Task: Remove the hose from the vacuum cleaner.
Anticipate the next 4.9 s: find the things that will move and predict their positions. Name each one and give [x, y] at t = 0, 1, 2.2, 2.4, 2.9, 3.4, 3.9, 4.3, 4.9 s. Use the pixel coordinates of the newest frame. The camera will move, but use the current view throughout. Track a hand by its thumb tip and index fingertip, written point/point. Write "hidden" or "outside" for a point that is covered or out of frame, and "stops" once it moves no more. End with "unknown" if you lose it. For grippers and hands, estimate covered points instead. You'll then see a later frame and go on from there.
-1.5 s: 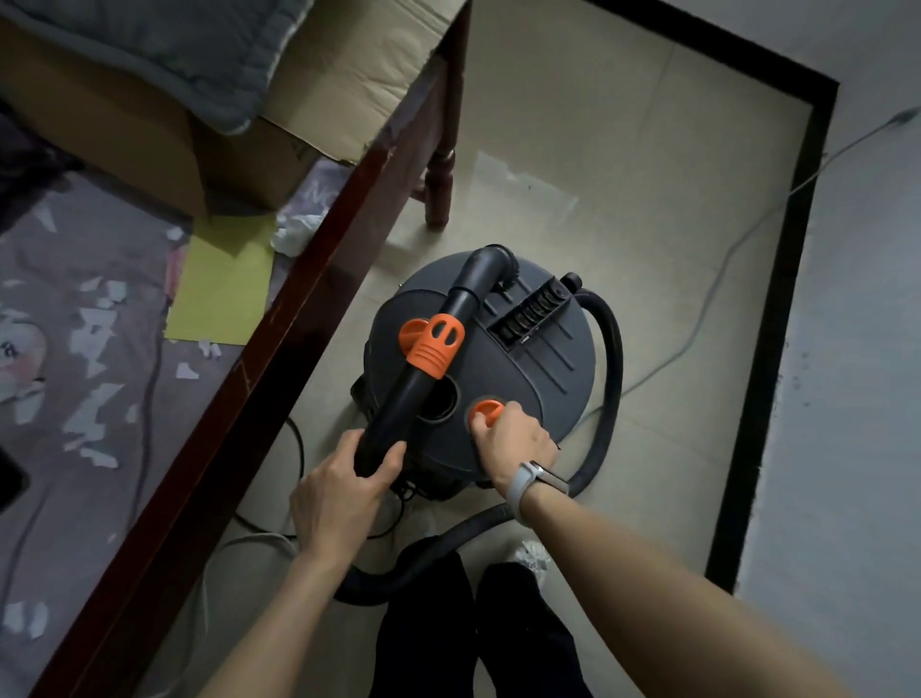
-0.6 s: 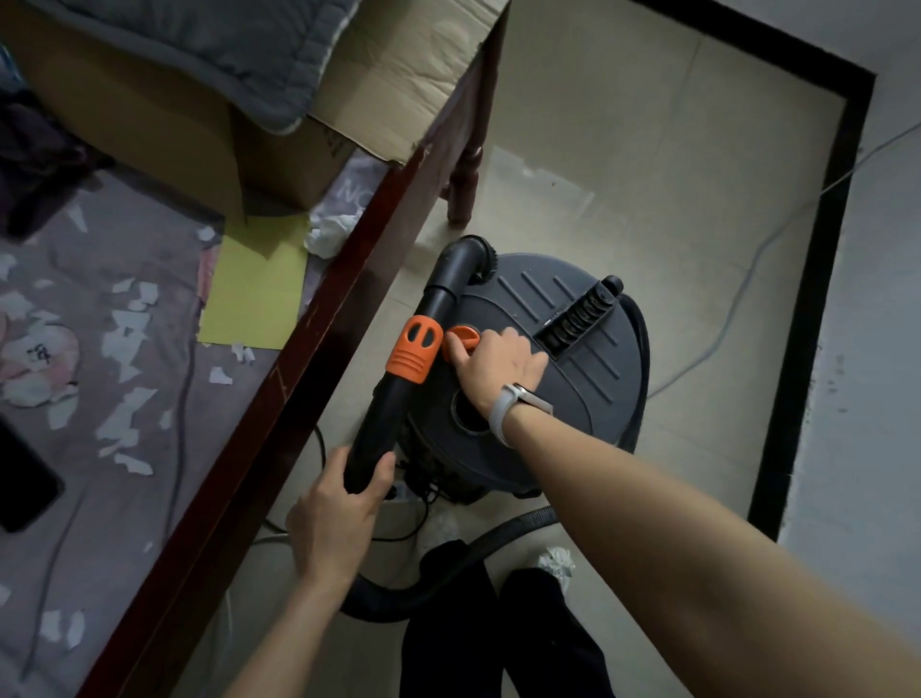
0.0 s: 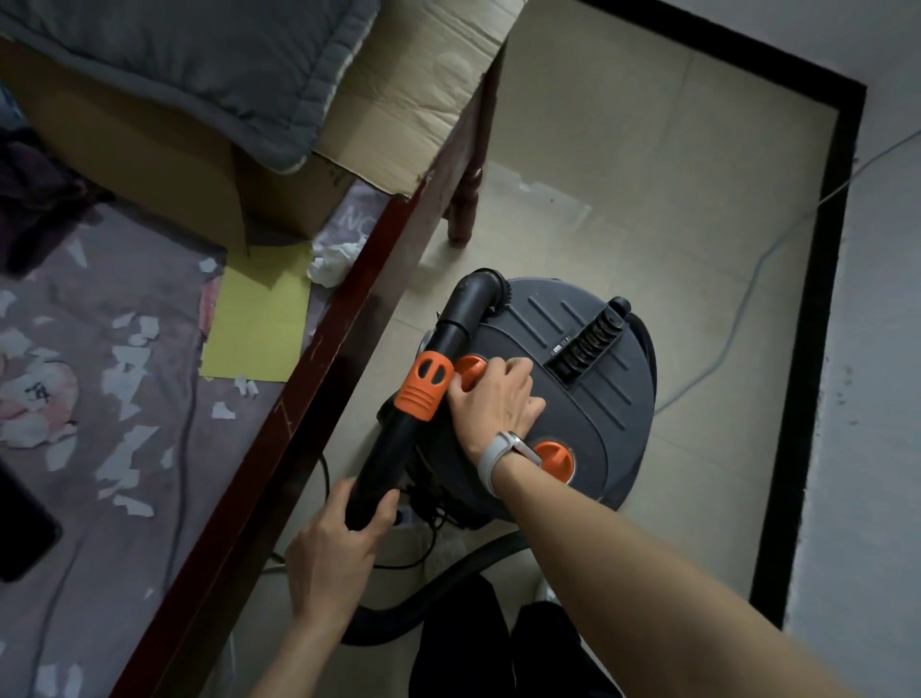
black vacuum hose with orange-trimmed handle: [370, 489] [388, 407] [568, 270] [555, 310] [523, 339] [518, 357] [512, 367] [517, 360] [496, 300]
left hand: [392, 498]/[373, 491] [414, 409]/[395, 392] [641, 243]/[631, 174] [619, 284]/[613, 248] [602, 302]/[608, 283] [614, 307]/[611, 288] [603, 307]/[592, 293] [608, 308]/[595, 294] [531, 274]/[507, 260]
right hand: [460, 367]/[484, 372] [496, 363]/[487, 318] [757, 381]/[771, 377] [742, 413]/[757, 406] [663, 329]/[662, 314] [635, 347]/[638, 338] [624, 355]/[624, 348] [624, 355]/[624, 341] [609, 310]/[593, 298]

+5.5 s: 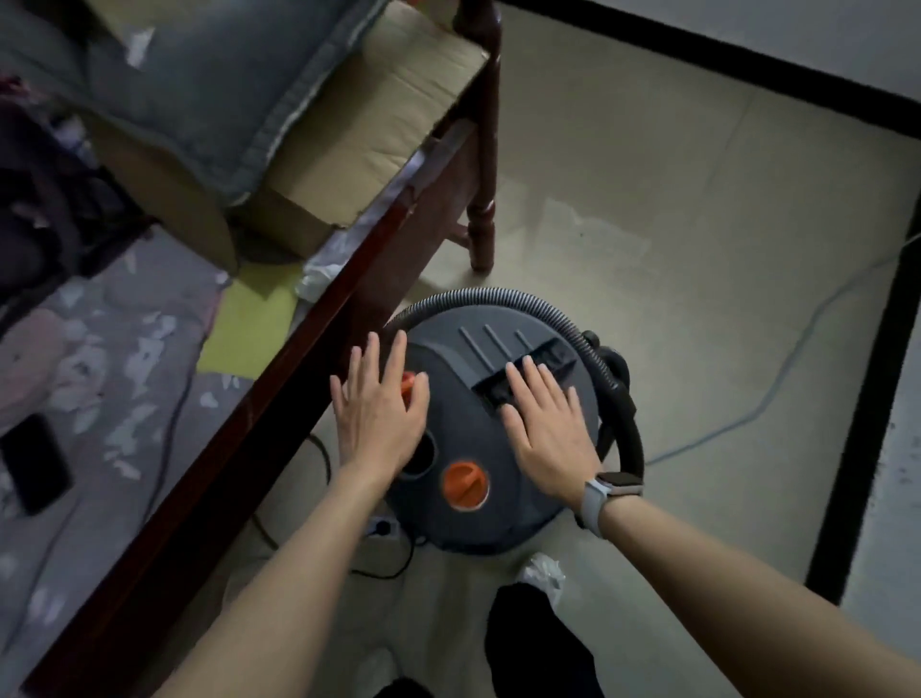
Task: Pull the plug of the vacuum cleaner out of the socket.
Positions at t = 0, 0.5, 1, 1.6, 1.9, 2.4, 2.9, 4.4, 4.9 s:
black power cord with plug: [377, 574] [377, 574] [377, 574] [299, 620] [297, 615] [303, 625] [295, 621] hidden hidden
left hand: [418, 379]/[395, 333] [312, 655]/[299, 609] [376, 545]/[376, 527] [349, 561]/[343, 560] [350, 549]/[347, 543] [346, 572]/[338, 564] [340, 567]/[337, 553] outside outside
right hand: [501, 407]/[504, 365] [367, 677]/[381, 629] [414, 572]/[413, 555] [395, 569]/[392, 554] [392, 572]/[387, 556] [389, 570]/[365, 550] [376, 562]/[379, 561] outside outside

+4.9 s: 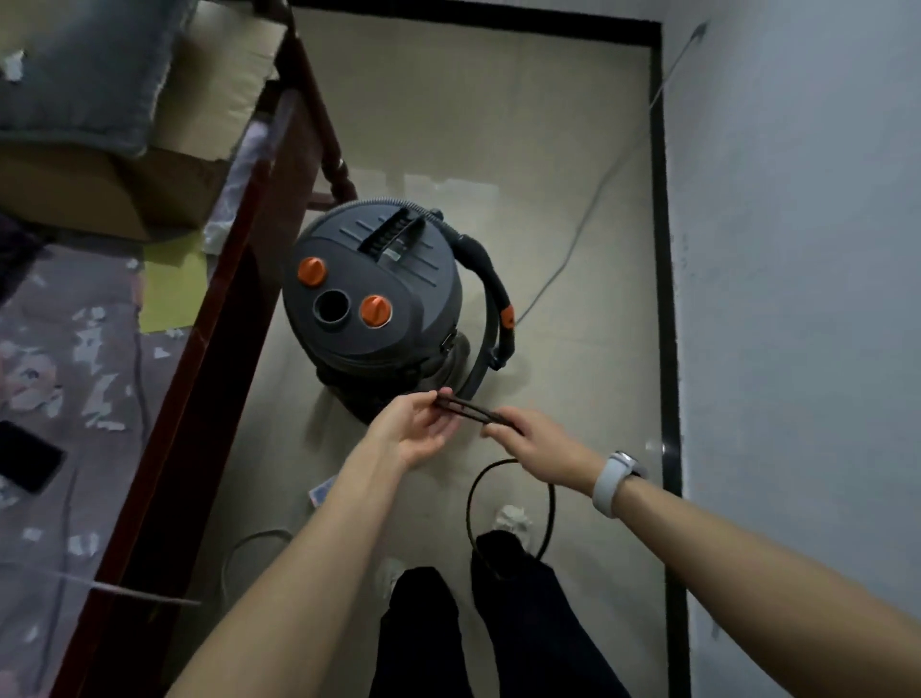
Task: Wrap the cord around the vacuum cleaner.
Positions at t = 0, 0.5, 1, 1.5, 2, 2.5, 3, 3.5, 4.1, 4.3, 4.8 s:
black power cord with plug: [475, 413] [602, 258] [588, 86] [563, 87] [561, 143] [477, 142] [380, 130] [326, 171] [293, 166] [289, 186] [243, 234]
left hand: [441, 397]/[453, 393] [547, 297]/[545, 278] [563, 159]/[566, 168] [508, 129]/[506, 148] [503, 180]/[494, 189] [458, 169]/[468, 170] [327, 139]/[340, 147] [298, 174]/[311, 181] [254, 206]/[268, 213] [241, 238]/[246, 248] [200, 266]/[201, 278]
right hand: [484, 422]/[484, 434] [632, 244]/[636, 258] [612, 53]/[624, 51] [581, 103]/[584, 113] [571, 170]/[574, 171] [467, 149]/[466, 149] [455, 209]/[462, 215] [359, 186]/[351, 186] [355, 149]/[360, 158] [355, 172]/[353, 176] [318, 229]/[298, 213]

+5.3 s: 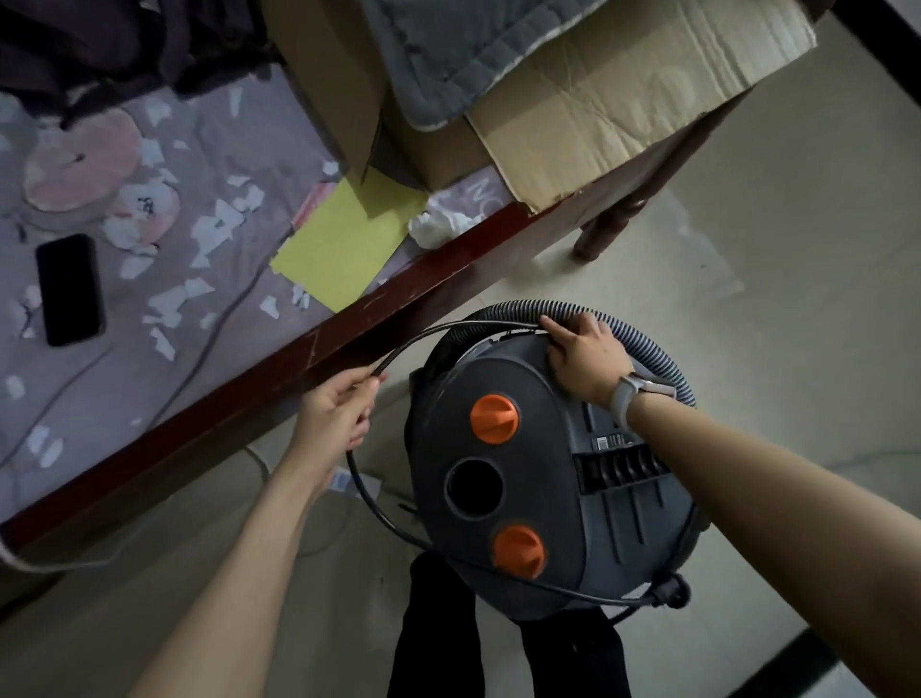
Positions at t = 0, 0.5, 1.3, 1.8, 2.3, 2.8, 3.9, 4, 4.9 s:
black power cord with plug: [410, 341] [392, 373] [399, 396] [364, 439] [375, 456] [399, 548] [504, 597] [501, 598] [592, 604]
left hand: [373, 382]/[389, 378] [377, 393]/[387, 382] [388, 414]/[397, 402] [362, 460]/[371, 440] [367, 485]/[380, 473] [398, 542]/[406, 545] [434, 564]/[436, 566] [441, 564]/[446, 563] [586, 573]/[578, 511]
right hand: [549, 343]/[543, 313] [553, 492]/[558, 467] [555, 621]/[543, 603] [471, 619]/[460, 591] [503, 547]/[487, 518] [436, 639]/[431, 583] [657, 625]/[671, 622] [657, 621]/[668, 622] [680, 618]/[664, 604]

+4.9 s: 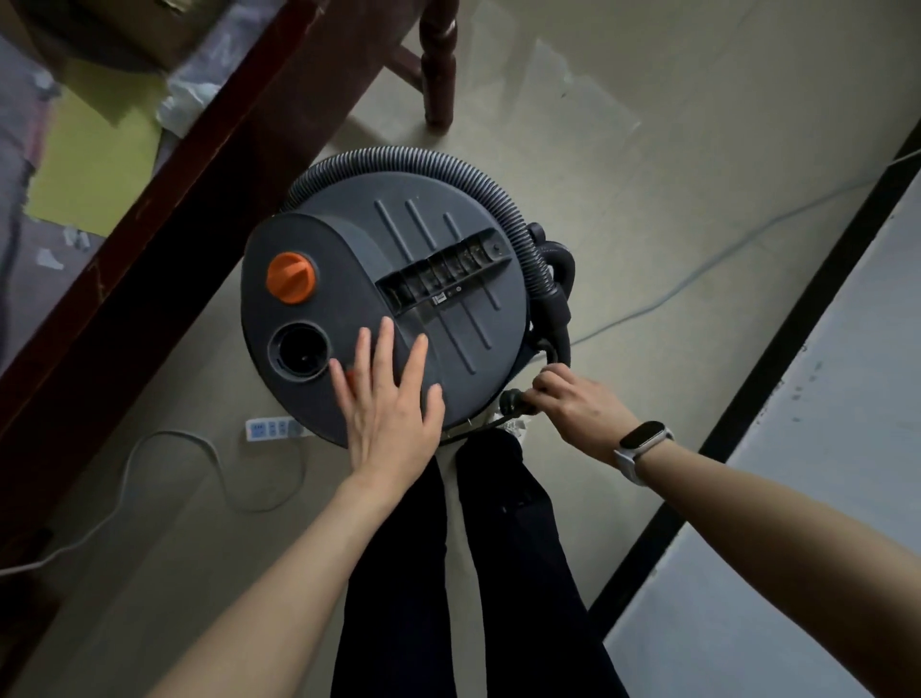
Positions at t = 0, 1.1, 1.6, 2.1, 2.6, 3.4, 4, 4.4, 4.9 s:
black vacuum hose with orange-trimmed handle: [475, 183] [475, 183] [475, 183] [475, 183] [540, 133] outside outside outside outside
black power cord with plug: [482, 425] [516, 337] [520, 335] [480, 382] [545, 339] [683, 173] [716, 26] outside outside
left hand: [430, 388]/[417, 341] [454, 401]/[451, 337] [455, 404]/[430, 330] [439, 422]/[373, 336] [501, 369]/[457, 274] [627, 138]/[643, 54] outside outside outside
right hand: [545, 402]/[533, 397] [542, 328]/[549, 274] [543, 313]/[557, 271] [418, 297]/[393, 243] [502, 243]/[484, 192] [709, 63]/[715, 22] outside outside outside

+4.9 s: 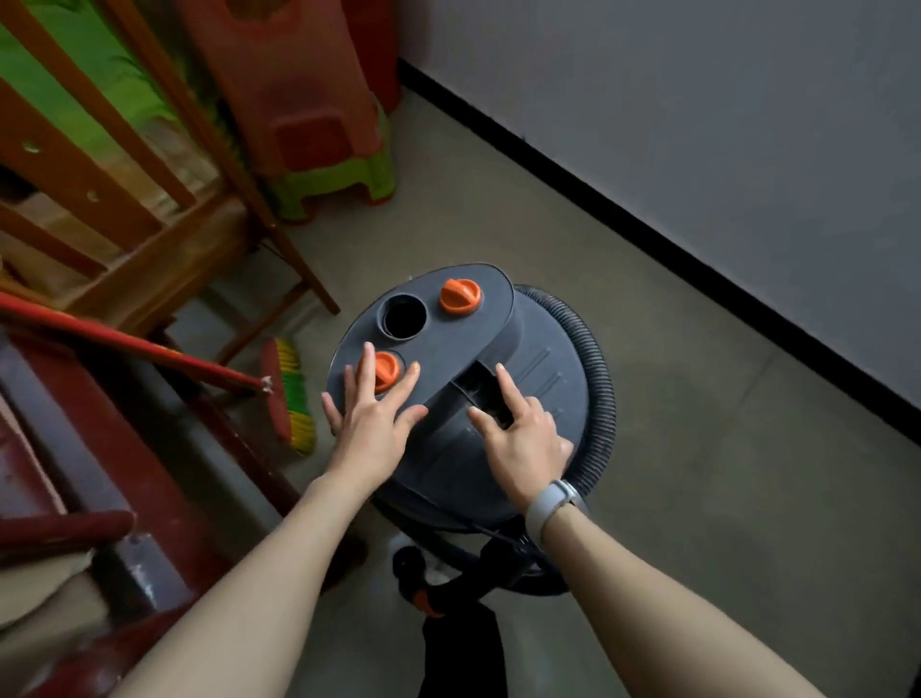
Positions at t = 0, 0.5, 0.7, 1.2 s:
black vacuum hose with orange-trimmed handle: [600, 389] [581, 281] [552, 310] [494, 228]
black power cord with plug: [439, 511] [414, 326] [421, 275] [376, 181]
left hand: [419, 400]/[415, 356] [413, 233]/[414, 202] [405, 196]/[404, 165] [350, 111]/[347, 87]
right hand: [473, 396]/[499, 353] [468, 222]/[491, 193] [455, 163]/[449, 149] [396, 84]/[389, 67]

